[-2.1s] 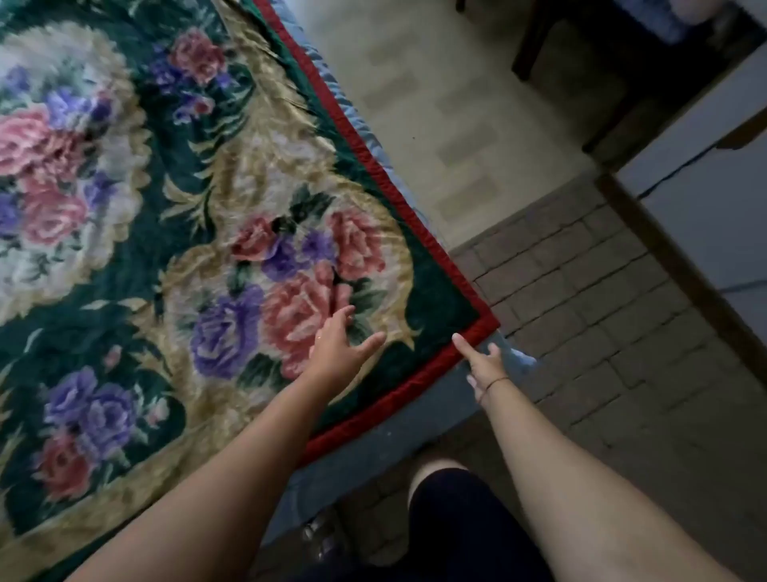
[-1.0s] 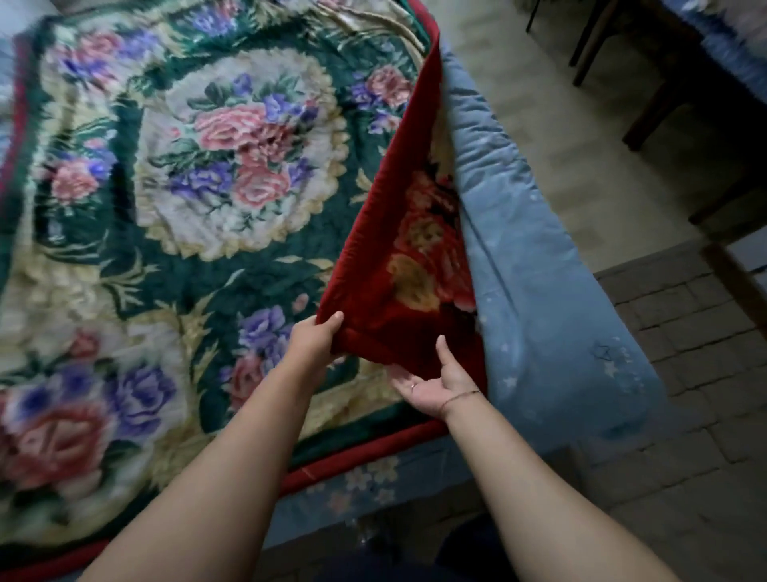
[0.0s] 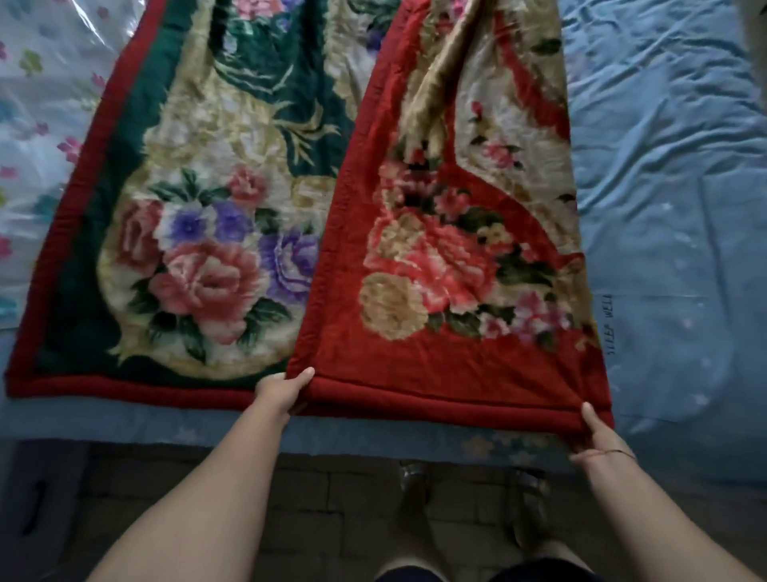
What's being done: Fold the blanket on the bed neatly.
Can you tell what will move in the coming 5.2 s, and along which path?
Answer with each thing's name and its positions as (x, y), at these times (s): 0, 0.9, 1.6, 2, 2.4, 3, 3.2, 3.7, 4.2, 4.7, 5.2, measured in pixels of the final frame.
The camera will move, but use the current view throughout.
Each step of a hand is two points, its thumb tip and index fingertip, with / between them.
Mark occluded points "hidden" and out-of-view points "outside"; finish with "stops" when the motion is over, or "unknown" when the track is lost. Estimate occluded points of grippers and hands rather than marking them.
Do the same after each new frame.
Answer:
red and green floral blanket: (330, 204) outside stops
left hand: (314, 372)/(309, 376) (375, 322)/(348, 319) outside outside outside outside outside outside outside outside outside
right hand: (572, 398)/(575, 406) (624, 368)/(655, 381) outside outside outside outside outside outside outside outside outside

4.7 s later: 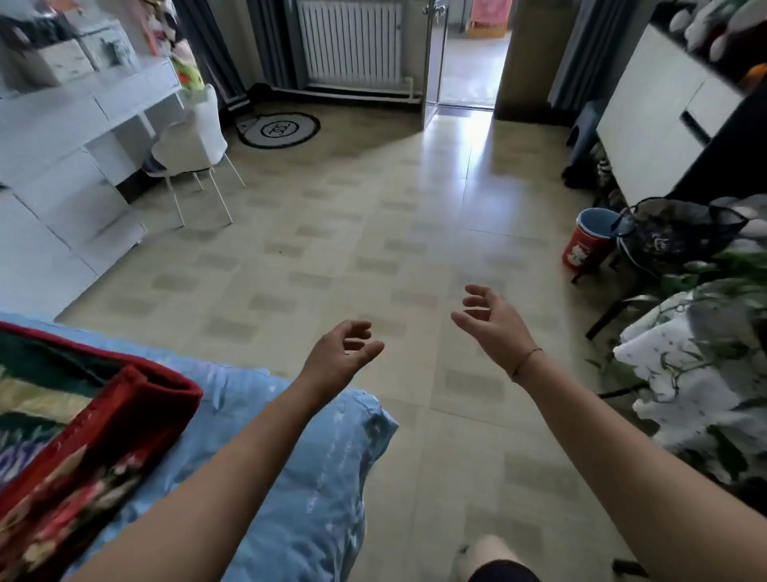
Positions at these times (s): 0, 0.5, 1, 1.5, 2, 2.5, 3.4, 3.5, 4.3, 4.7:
red and green floral blanket: (66, 438) (66, 438) (66, 438) (66, 438) (66, 438) outside outside outside outside outside
left hand: (381, 341)/(373, 324) (302, 229)/(292, 225) (167, 231)/(154, 230) (99, 316)/(90, 331) (127, 392)/(136, 429) (158, 397)/(177, 422) (130, 394)/(137, 398) (132, 386)/(134, 385) (150, 369)/(184, 369) (172, 372)/(189, 368)
right hand: (453, 312)/(464, 289) (339, 193)/(340, 183) (187, 191)/(181, 185) (90, 276)/(81, 280) (93, 361)/(85, 368) (121, 383)/(129, 380) (36, 356)/(40, 347) (27, 347)/(30, 338) (29, 347)/(41, 347) (41, 340)/(52, 336)

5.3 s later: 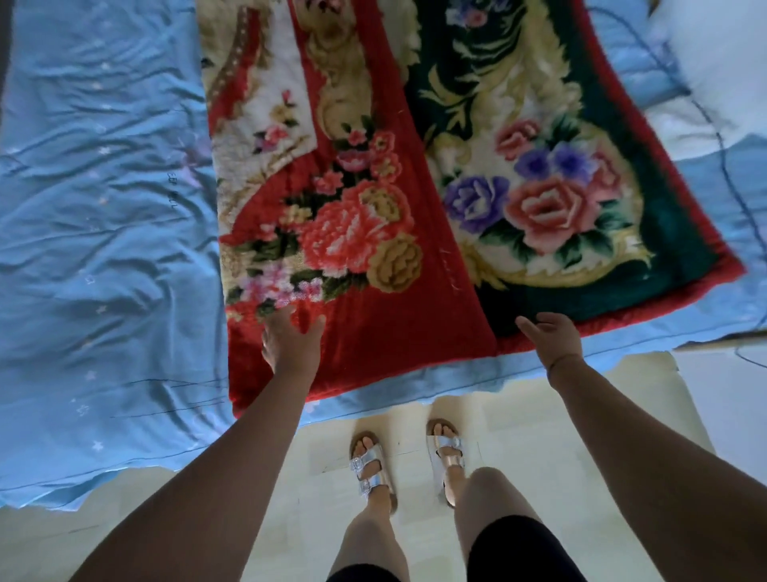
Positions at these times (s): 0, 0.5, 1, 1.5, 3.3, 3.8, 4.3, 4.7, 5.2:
red and green floral blanket: (431, 180) (431, 180) (465, 155) (419, 146) hidden outside stops
left hand: (320, 315)/(294, 306) (543, 246)/(508, 242) (630, 222)/(592, 223) (642, 172)/(636, 183) unknown
right hand: (514, 319)/(534, 318) (692, 271)/(704, 286) (725, 253)/(710, 265) (649, 224)/(632, 215) unknown

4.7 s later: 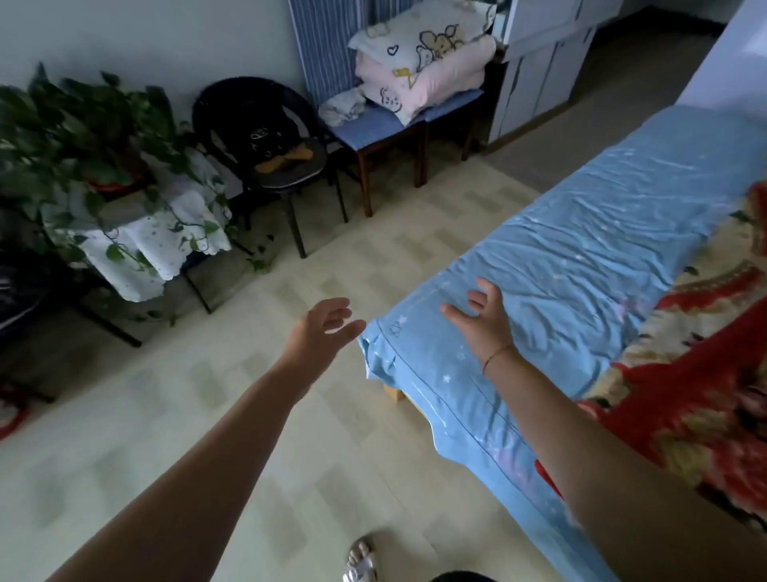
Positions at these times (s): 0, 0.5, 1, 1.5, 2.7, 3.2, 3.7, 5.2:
left hand: (362, 324)/(351, 303) (332, 186)/(327, 179) (346, 102)/(345, 94) (426, 71)/(428, 67) (617, 3)/(619, 3) outside outside outside
right hand: (440, 307)/(471, 282) (392, 188)/(419, 180) (393, 101)/(421, 96) (467, 92)/(491, 93) (640, 12)/(664, 9) outside outside outside

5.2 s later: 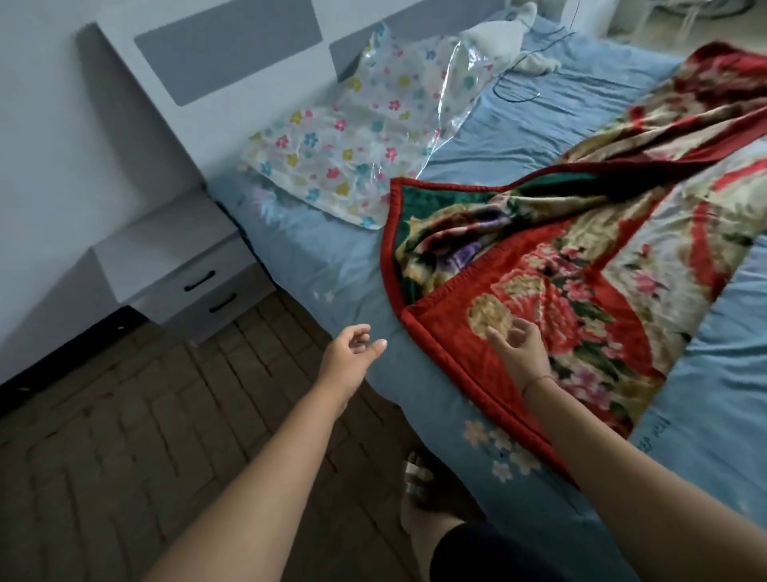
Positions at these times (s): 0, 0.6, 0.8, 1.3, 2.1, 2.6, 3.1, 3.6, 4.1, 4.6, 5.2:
red and green floral blanket: (599, 252) (599, 252) (599, 252) (557, 285) (578, 248) (593, 239) (589, 261) (579, 260) (577, 272) (578, 270) (593, 246)
left hand: (384, 340)/(372, 327) (379, 227)/(373, 228) (385, 214)/(380, 219) (402, 210)/(401, 219) (452, 228)/(445, 255) (471, 300)/(469, 305) (445, 349)/(433, 363) (415, 318)/(403, 318) (413, 322)/(397, 318) (427, 324)/(416, 320) (414, 307)/(413, 299)
right hand: (487, 327)/(512, 320) (449, 249)/(476, 256) (442, 240)/(467, 249) (450, 242)/(473, 253) (503, 200)/(502, 221) (577, 333)/(584, 328) (560, 454)/(568, 462) (624, 358)/(627, 369) (601, 452)/(602, 467) (578, 409)/(581, 439) (624, 452)/(624, 456)

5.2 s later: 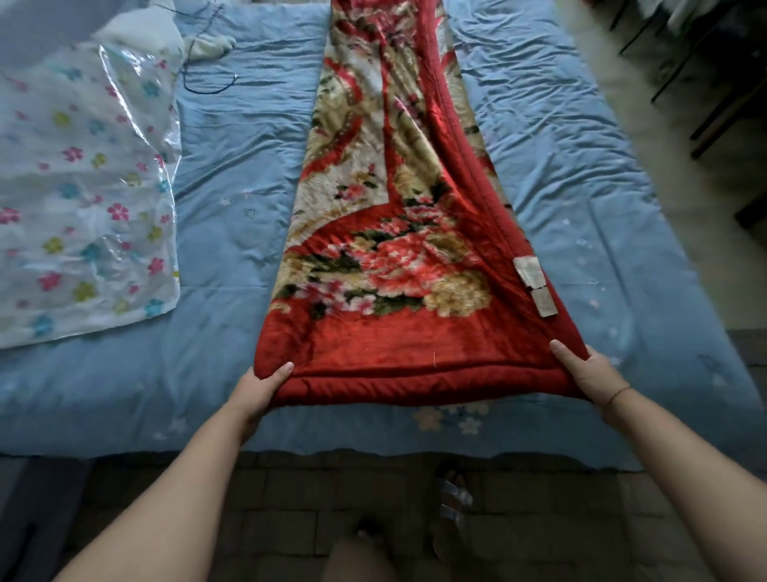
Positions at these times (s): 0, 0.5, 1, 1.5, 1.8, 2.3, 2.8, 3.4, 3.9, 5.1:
red and green floral blanket: (401, 192) (357, 316) (345, 363) (362, 224) (374, 200) (379, 220) (376, 230) (373, 228) (364, 225) (414, 360)
left hand: (293, 364)/(283, 355) (227, 545)/(218, 527) outside (228, 270)/(238, 271) (260, 220)/(270, 228) (278, 311)/(281, 323) (266, 314)/(266, 323) (265, 331)/(256, 361) (255, 356)/(257, 371) (170, 509)/(232, 522)
right hand: (549, 342)/(547, 343) (528, 556)/(539, 544) outside (520, 279)/(517, 278) (498, 220)/(492, 226) (483, 302)/(488, 312) (487, 296)/(497, 301) (480, 309)/(490, 332) (477, 341)/(491, 368) (709, 570)/(605, 516)

